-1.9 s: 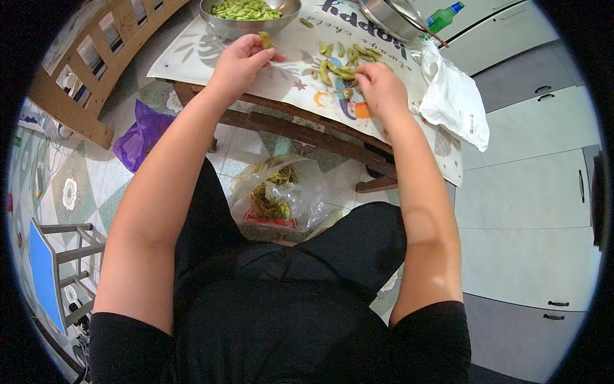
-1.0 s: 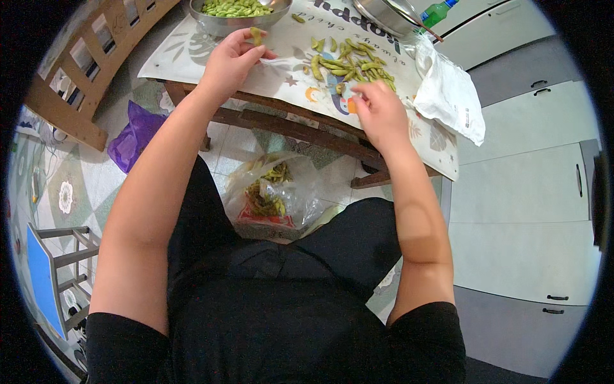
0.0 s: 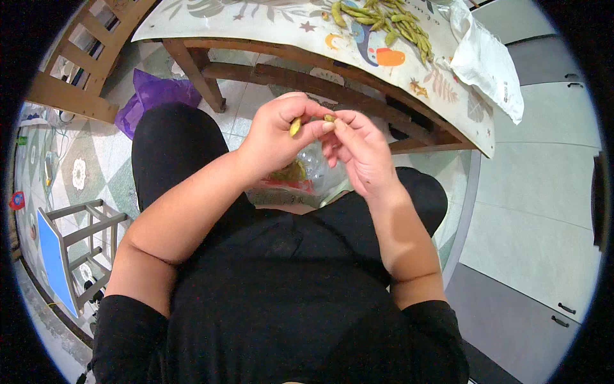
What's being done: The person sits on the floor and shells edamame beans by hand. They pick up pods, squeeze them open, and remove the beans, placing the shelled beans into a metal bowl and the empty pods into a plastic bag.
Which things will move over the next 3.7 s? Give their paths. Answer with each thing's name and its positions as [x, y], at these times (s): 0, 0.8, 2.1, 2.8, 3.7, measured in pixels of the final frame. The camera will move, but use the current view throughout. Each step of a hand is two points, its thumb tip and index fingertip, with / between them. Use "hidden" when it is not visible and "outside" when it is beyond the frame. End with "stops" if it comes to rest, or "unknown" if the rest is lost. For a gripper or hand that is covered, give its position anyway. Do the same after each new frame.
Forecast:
yellow-green edamame pod: [295, 127] [296, 132] [293, 117] [321, 132] [317, 131]
left hand: [327, 127]/[328, 115] [325, 127]/[328, 121] [317, 134]/[320, 118] [317, 126]/[319, 120] [318, 133]/[313, 136]
right hand: [341, 123]/[330, 121] [342, 123]/[334, 130] [324, 142]/[324, 136] [328, 132]/[324, 130] [322, 144]/[319, 147]

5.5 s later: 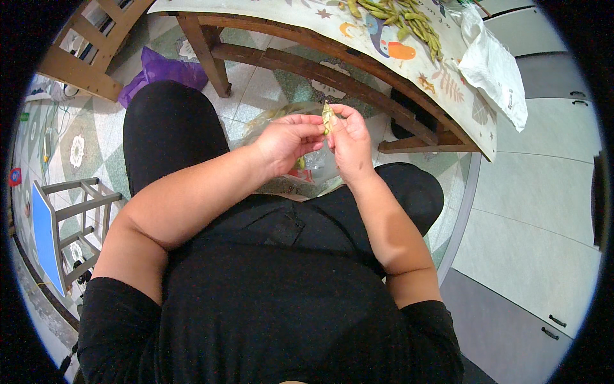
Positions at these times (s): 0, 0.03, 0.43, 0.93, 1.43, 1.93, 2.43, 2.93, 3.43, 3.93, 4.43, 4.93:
long edamame pod: hidden hidden hidden hidden [331, 58] [319, 114] [321, 124] [321, 129] [327, 129] [328, 128] [329, 127] [327, 133]
left hand: [320, 124]/[323, 122] [319, 124]/[323, 122] [306, 106]/[314, 113] [311, 99]/[312, 112] [300, 74]/[316, 76] [319, 111]/[320, 108] [321, 120]/[318, 118] [317, 111]/[320, 116] [324, 112]/[326, 117] [319, 114]/[325, 118] [325, 119]/[330, 120] [327, 119]/[327, 123]
right hand: [331, 119]/[329, 110] [331, 118]/[329, 109] [340, 113]/[335, 110] [362, 18]/[370, 20] [342, 78]/[343, 70] [323, 126]/[322, 122] [322, 133]/[316, 129] [326, 127]/[320, 127] [331, 119]/[322, 123] [338, 116]/[322, 118] [336, 118]/[326, 130] [329, 122]/[327, 136]

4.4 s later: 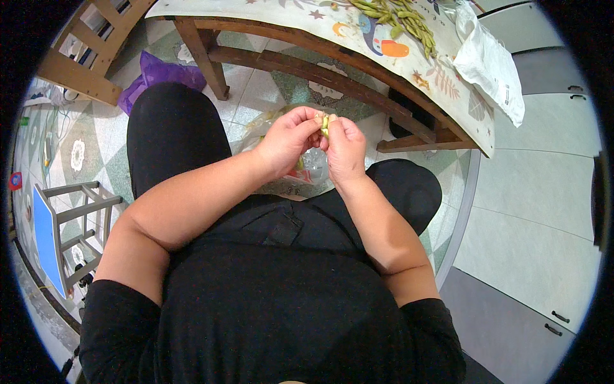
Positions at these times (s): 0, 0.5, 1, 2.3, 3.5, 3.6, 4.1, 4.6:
long edamame pod: [325, 126] [323, 132] [314, 123] [313, 120] [315, 108] stops
left hand: [321, 119]/[326, 119] [323, 119]/[322, 123] [309, 115]/[317, 112] [307, 110]/[311, 114] [307, 111]/[312, 113] [308, 110]/[313, 113] [308, 112]/[313, 117] [312, 116]/[316, 117]
right hand: [332, 117]/[322, 129] [325, 121]/[323, 135] [321, 116]/[327, 123] [318, 122]/[315, 127] [319, 118]/[321, 122] [320, 118]/[320, 121] [324, 120]/[319, 127] [324, 120]/[324, 118]

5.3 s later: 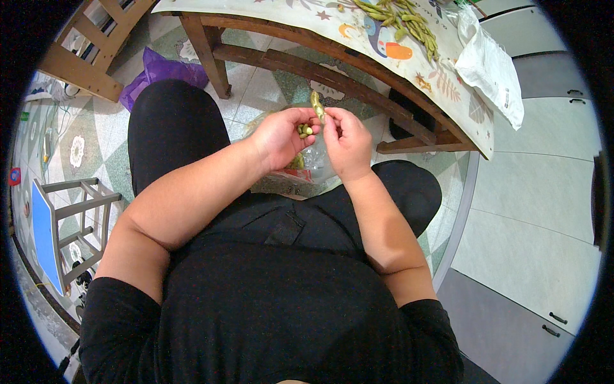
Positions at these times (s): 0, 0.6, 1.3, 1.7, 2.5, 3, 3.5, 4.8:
green edamame pod: hidden hidden hidden hidden [325, 108] [323, 119] [315, 118] [318, 116]
handful of shelled edamame beans: [305, 131] [293, 128] [294, 131] [297, 132] hidden hidden [307, 133] [306, 134]
left hand: [308, 112]/[319, 113] [296, 101]/[300, 110] [302, 105]/[307, 115] [306, 107]/[311, 116] [316, 103]/[321, 101] [317, 112]/[317, 114] [312, 109]/[316, 112] [315, 115]/[321, 116]
right hand: [328, 119]/[329, 112] [379, 68]/[381, 69] [396, 28]/[396, 23] [393, 25]/[397, 21] [333, 111]/[326, 113] [329, 120]/[326, 126] [321, 118]/[319, 119] [324, 117]/[325, 110]

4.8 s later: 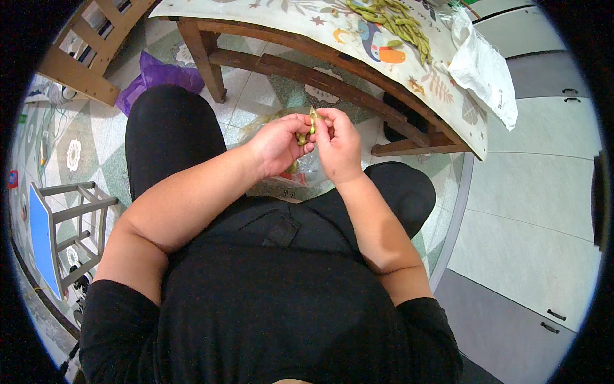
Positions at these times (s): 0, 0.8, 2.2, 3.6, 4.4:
small green edamame pod: [394, 43] [394, 43] [320, 120] [313, 120] [320, 125]
handful of shelled edamame beans: [301, 138] [287, 135] hidden [306, 138] [302, 146]
left hand: [310, 119]/[316, 120] [301, 106]/[299, 115] [317, 121]/[319, 123] [311, 120]/[321, 116] [317, 123]/[317, 129]
right hand: [319, 121]/[320, 114] [372, 88]/[371, 88] [321, 133]/[318, 138] [321, 124]/[320, 124] [326, 123]/[319, 123]

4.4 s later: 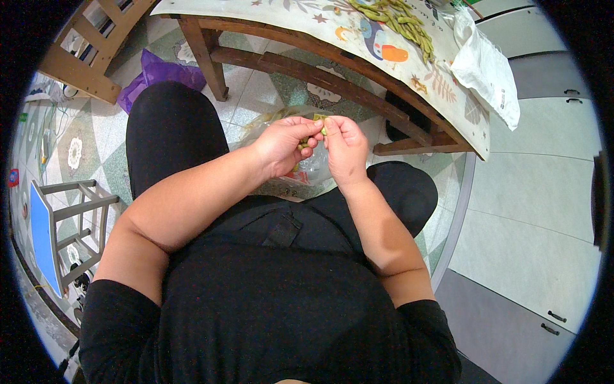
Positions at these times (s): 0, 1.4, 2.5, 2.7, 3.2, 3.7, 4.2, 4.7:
green edamame pod: hidden hidden [322, 111] [321, 119] [323, 127] [315, 119] [317, 108] [319, 108]
left hand: [318, 122]/[319, 127] [304, 107]/[305, 117] [321, 112]/[324, 114] [322, 118]/[323, 122] [313, 115]/[316, 120] [309, 114]/[316, 114] [315, 110]/[318, 113] [316, 113]/[316, 118]
right hand: [328, 121]/[321, 122] [377, 51]/[378, 50] [326, 124]/[318, 126] [323, 130]/[316, 136] [330, 120]/[319, 132] [317, 124]/[322, 128] [324, 119]/[319, 126] [321, 123]/[316, 132]

